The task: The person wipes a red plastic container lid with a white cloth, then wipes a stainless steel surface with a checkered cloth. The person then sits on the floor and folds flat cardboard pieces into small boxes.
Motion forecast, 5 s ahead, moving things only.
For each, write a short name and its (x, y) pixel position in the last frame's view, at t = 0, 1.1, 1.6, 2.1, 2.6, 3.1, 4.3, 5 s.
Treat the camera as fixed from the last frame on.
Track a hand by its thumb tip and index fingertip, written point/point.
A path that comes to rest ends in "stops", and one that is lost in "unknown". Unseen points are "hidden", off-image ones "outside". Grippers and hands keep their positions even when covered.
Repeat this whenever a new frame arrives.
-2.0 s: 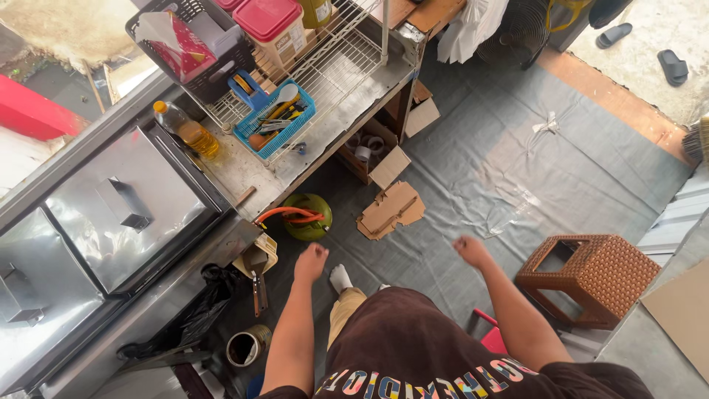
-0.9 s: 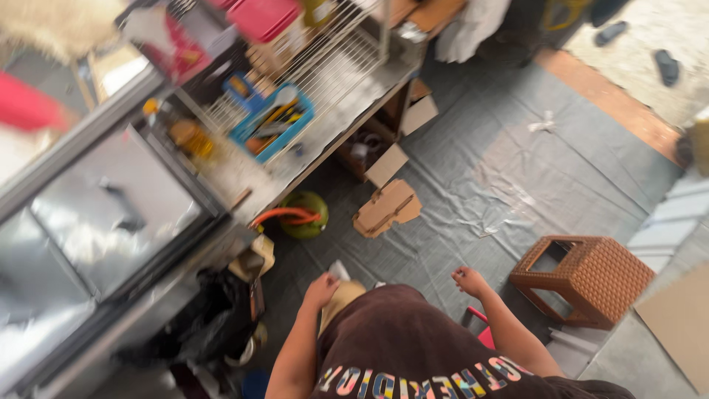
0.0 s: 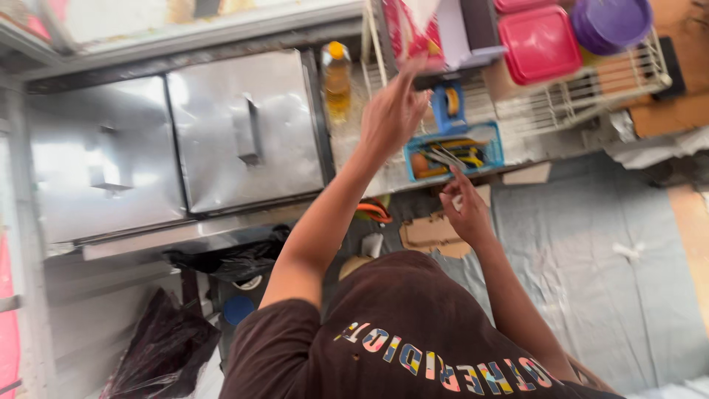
white tissue cloth: (420, 18) (457, 178) (356, 288) outside outside outside outside outside
left hand: (427, 98)/(419, 64) (437, 170)/(436, 158) (356, 298)/(329, 290) outside outside outside outside outside
right hand: (444, 198)/(455, 170) (455, 156)/(436, 141) (330, 253)/(317, 254) outside outside outside outside outside

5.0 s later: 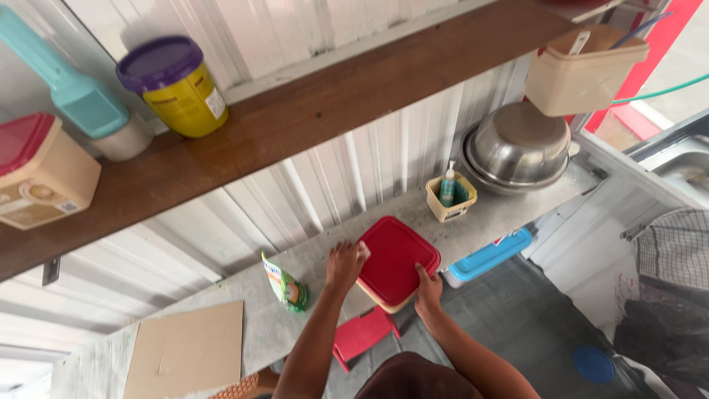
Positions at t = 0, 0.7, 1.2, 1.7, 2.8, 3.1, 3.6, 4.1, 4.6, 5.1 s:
white tissue cloth: (363, 249) (428, 248) (405, 284) (374, 238) (425, 281) (391, 278) (422, 279) (421, 269) (411, 284) (390, 283)
left hand: (363, 255)/(362, 254) (426, 244)/(426, 242) (408, 286)/(410, 285) (375, 241)/(370, 240) (422, 285)/(422, 282) (389, 284)/(395, 278) (423, 289)/(421, 278) (424, 282)/(424, 268) (410, 288)/(412, 285) (386, 276)/(384, 278)
right hand: (420, 263)/(420, 257) (442, 260)/(430, 251) (441, 260)/(428, 254) (441, 261)/(428, 256) (442, 260)/(427, 257) (442, 259)/(428, 253) (443, 255)/(418, 247) (440, 250)/(421, 246) (428, 267)/(418, 274) (430, 265)/(419, 269)

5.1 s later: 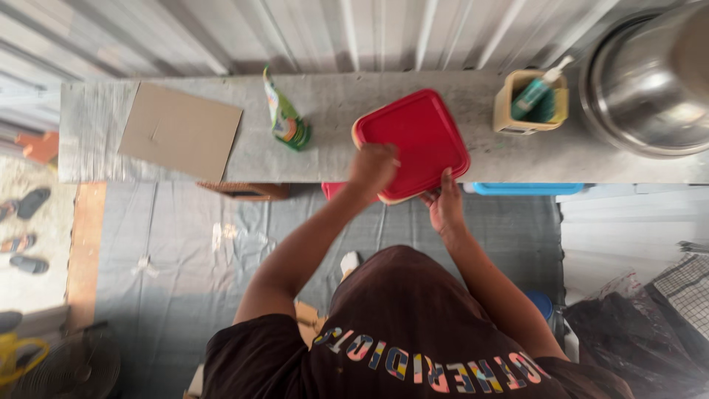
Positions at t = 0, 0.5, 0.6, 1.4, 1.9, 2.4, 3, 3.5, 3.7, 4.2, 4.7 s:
white tissue cloth: (395, 163) (438, 144) (425, 136) (371, 143) (371, 143) (384, 140) (386, 139) (387, 138) (383, 129) (403, 166) (432, 148)
beige container with red lid: (412, 145) (408, 132) (409, 139) (411, 138) (410, 137) (416, 133) (400, 132) (401, 133) (399, 134) (393, 129) (394, 131)
left hand: (394, 156)/(391, 156) (430, 148)/(429, 144) (420, 140)/(420, 134) outside/(145, 18) (344, 94)/(336, 46) (416, 175)/(414, 156) (413, 164)/(414, 164) (381, 139)/(382, 144) (377, 134)/(381, 135) (396, 167)/(399, 160) (423, 150)/(427, 146)
right hand: (448, 167)/(436, 163) (443, 165)/(430, 159) (441, 165)/(429, 159) (437, 163)/(448, 161) (437, 163)/(444, 154) (441, 161)/(445, 152) (425, 163)/(428, 157) (422, 165)/(436, 158) (421, 167)/(441, 157) (418, 172)/(437, 151) (412, 181)/(443, 152)

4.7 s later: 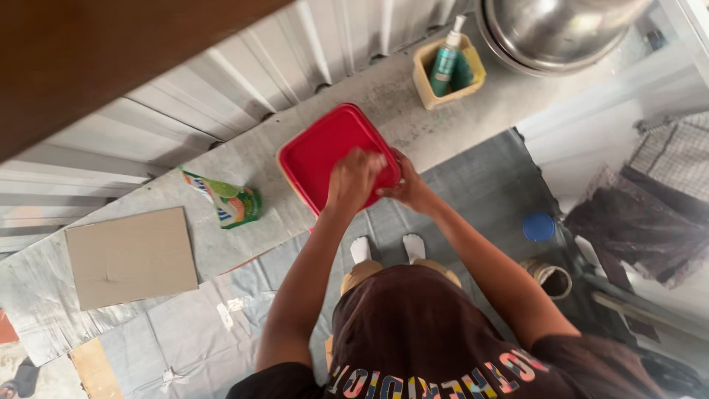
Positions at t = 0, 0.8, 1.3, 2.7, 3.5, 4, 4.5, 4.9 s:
white tissue cloth: (381, 162) (373, 194) (370, 190) hidden hidden hidden (402, 245) (459, 233)
beige container with red lid: (338, 160) (342, 161) (340, 161) (366, 165) (362, 117) stops
left hand: (374, 170)/(376, 164) (361, 184)/(363, 186) (361, 185)/(364, 187) (344, 182)/(313, 168) (338, 135)/(310, 130) (343, 138)/(312, 139) (391, 227)/(394, 221) (451, 253)/(435, 222)
right hand: (379, 198)/(392, 155) (374, 192)/(392, 153) (388, 154)/(384, 152) (409, 154)/(417, 155) (403, 109)/(410, 106) (401, 103)/(410, 96) (450, 220)/(444, 204) (468, 219)/(456, 218)

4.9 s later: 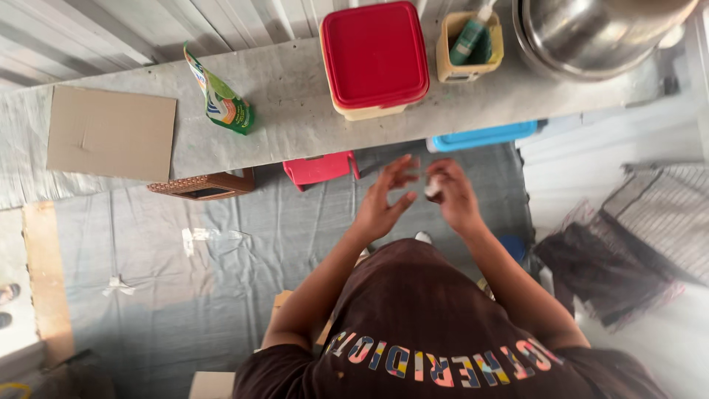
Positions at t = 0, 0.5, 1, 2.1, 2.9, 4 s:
white tissue cloth: (432, 188) (478, 196) (506, 158) (458, 319) hidden hidden
black plastic trash bag: (524, 378) (524, 378) (524, 378) (524, 378) (527, 369) (507, 371)
left hand: (417, 191)/(412, 158) (481, 186)/(487, 168) (510, 161)/(509, 159) (472, 329)/(481, 332) (506, 325)/(509, 320) (540, 286)/(542, 284)
right hand: (444, 175)/(434, 172) (483, 189)/(477, 143) (516, 166)/(496, 141) (451, 322)/(455, 312) (498, 382)/(501, 382) (486, 359)/(486, 360)

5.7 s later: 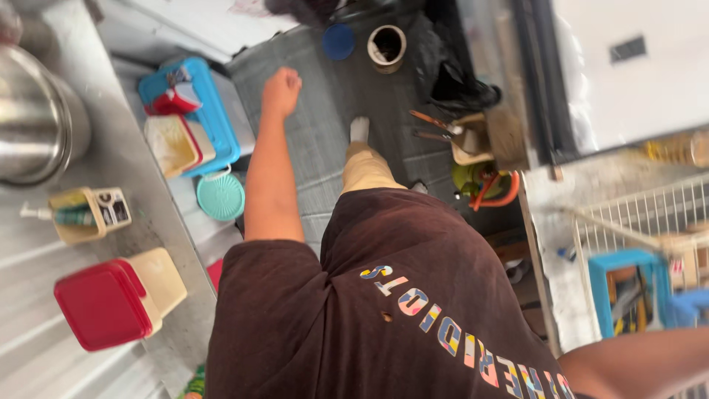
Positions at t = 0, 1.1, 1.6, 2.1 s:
checkered cloth: hidden outside outside (430, 25)
left hand: (302, 76)/(296, 71) outside outside outside/(415, 8)
right hand: (668, 198)/(687, 190) outside outside outside

